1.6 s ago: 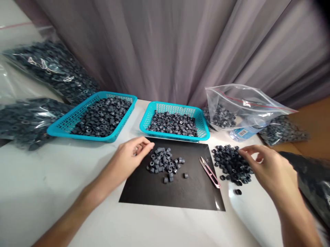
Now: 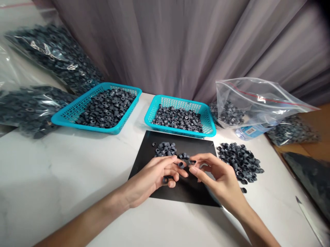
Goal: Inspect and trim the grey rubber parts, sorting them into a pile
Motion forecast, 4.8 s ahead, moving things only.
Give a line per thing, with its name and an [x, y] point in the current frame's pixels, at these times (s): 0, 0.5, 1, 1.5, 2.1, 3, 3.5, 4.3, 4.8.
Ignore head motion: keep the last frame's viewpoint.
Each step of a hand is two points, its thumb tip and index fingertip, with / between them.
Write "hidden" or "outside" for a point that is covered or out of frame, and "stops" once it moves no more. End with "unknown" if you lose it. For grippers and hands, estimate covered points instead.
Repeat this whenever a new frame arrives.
handful of grey rubber parts: [180, 165] [181, 167] [182, 169] [182, 169] [170, 182] [148, 142] [147, 139] [144, 134] [177, 168]
grey rubber part: [191, 163] [190, 166] [192, 164] [190, 165] [217, 160] [247, 154] hidden hidden hidden
grey rubber part: hidden hidden hidden hidden hidden [186, 156] [186, 156] [189, 158] [189, 163]
left hand: [179, 157]/[184, 164] [181, 158]/[184, 163] [184, 164]/[191, 170] [182, 163]/[191, 169] [188, 165]/[194, 177] [150, 141]/[153, 139] [147, 135]/[153, 134] [157, 136]/[154, 141] [183, 160]/[186, 166]
right hand: [193, 169]/[191, 161] [191, 171]/[190, 166] [192, 169]/[191, 163] [192, 170]/[192, 163] [186, 173]/[185, 167] [246, 151]/[250, 153] [189, 159]/[182, 151] [192, 161]/[189, 156] [191, 168]/[187, 158]

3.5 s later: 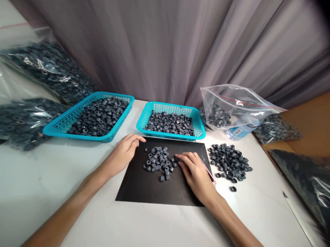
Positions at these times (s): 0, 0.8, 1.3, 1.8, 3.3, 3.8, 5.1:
handful of grey rubber parts: [139, 146] [137, 141] [168, 173] [164, 164] [171, 170] [169, 175] [171, 175]
grey rubber part: [176, 160] [180, 162] [178, 167] [176, 169] [184, 167] [179, 171] [173, 181]
left hand: [141, 142]/[146, 141] [149, 142]/[147, 147] [174, 165]/[177, 170] [174, 165]/[171, 172] [174, 164]/[175, 172] [172, 164]/[178, 170] [172, 164]/[179, 174]
right hand: [182, 163]/[174, 156] [183, 165]/[181, 160] [182, 172]/[178, 162] [186, 172]/[180, 168] [189, 170]/[186, 165] [185, 174]/[182, 170] [177, 183]/[175, 179]

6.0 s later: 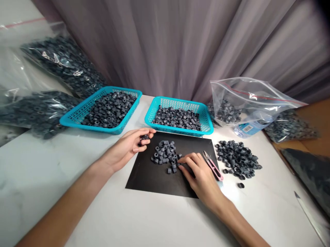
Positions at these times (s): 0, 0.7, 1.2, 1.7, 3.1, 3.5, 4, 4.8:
handful of grey rubber parts: [144, 139] [168, 163] [171, 166] [172, 168] [152, 150] [166, 164] [173, 171] [172, 170]
grey rubber part: hidden hidden hidden hidden [154, 189] [184, 163] [184, 162] [182, 164]
left hand: [151, 133]/[154, 133] [183, 160]/[183, 169] [182, 157]/[179, 164] [177, 153]/[179, 166] [160, 141]/[159, 147] [176, 152]/[179, 164] [183, 161]/[180, 171] [181, 156]/[184, 168]
right hand: [182, 166]/[178, 163] [186, 166]/[182, 161] [192, 163]/[189, 161] [187, 170]/[183, 158] [159, 192]/[152, 183] [187, 169]/[184, 162] [190, 167]/[185, 161] [187, 168]/[185, 160]

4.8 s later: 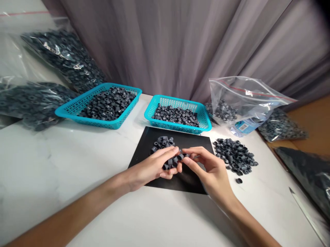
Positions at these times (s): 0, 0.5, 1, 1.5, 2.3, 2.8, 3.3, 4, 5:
handful of grey rubber parts: [171, 162] [173, 166] [158, 146] [169, 162] [170, 164] [165, 156] [169, 160] [169, 162] [159, 144]
left hand: [181, 147]/[183, 160] [180, 151]/[187, 164] [167, 133]/[166, 144] [177, 145]/[179, 158] [177, 149]/[181, 161] [173, 144]/[175, 154] [176, 145]/[178, 156] [177, 150]/[179, 160] [166, 132]/[171, 139]
right hand: [187, 159]/[184, 152] [182, 164]/[177, 157] [181, 159]/[176, 149] [184, 161]/[181, 158] [186, 158]/[182, 157] [177, 165]/[177, 164] [183, 164]/[181, 158] [179, 166]/[179, 167] [183, 162]/[179, 154]

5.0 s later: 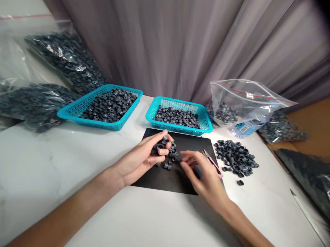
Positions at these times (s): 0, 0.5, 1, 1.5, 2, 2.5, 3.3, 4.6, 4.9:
handful of grey rubber parts: [161, 145] [160, 147] [168, 155] [173, 173] [175, 175] [177, 171] [177, 173] stops
grey rubber part: [166, 166] [166, 167] [185, 154] hidden hidden hidden hidden hidden hidden
left hand: [169, 134]/[173, 141] [168, 135]/[172, 141] [176, 143]/[179, 152] [181, 158]/[188, 165] [181, 161]/[189, 167] [182, 159]/[189, 166] [181, 155]/[188, 169] [182, 151]/[187, 168] [181, 153]/[187, 165]
right hand: [185, 164]/[181, 156] [172, 168]/[167, 168] [192, 158]/[189, 159] [182, 171]/[177, 169] [188, 168]/[181, 166] [192, 159]/[186, 156] [184, 169]/[175, 162] [184, 171]/[176, 161] [181, 172]/[176, 158]

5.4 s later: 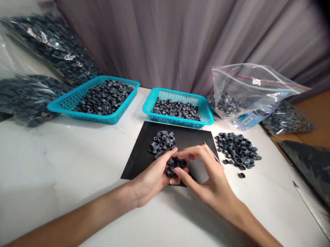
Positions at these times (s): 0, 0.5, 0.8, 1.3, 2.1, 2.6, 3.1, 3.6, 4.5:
handful of grey rubber parts: [175, 166] [174, 165] [174, 166] [173, 166] [176, 164] [171, 164] [171, 165] [171, 165] [248, 56]
grey rubber part: hidden hidden hidden hidden [187, 156] [184, 157] [183, 159] [181, 161] hidden
left hand: [179, 148]/[185, 160] [178, 147]/[183, 162] [176, 149]/[182, 160] [177, 151]/[181, 163] [180, 151]/[185, 160] [177, 149]/[182, 159] [178, 150]/[182, 159] [178, 151]/[181, 160] [251, 63]/[240, 75]
right hand: [182, 166]/[181, 158] [195, 149]/[190, 148] [188, 160]/[183, 157] [174, 175]/[169, 169] [190, 160]/[190, 156] [187, 159]/[187, 156] [187, 161]/[186, 159] [187, 162]/[184, 161] [195, 143]/[189, 143]

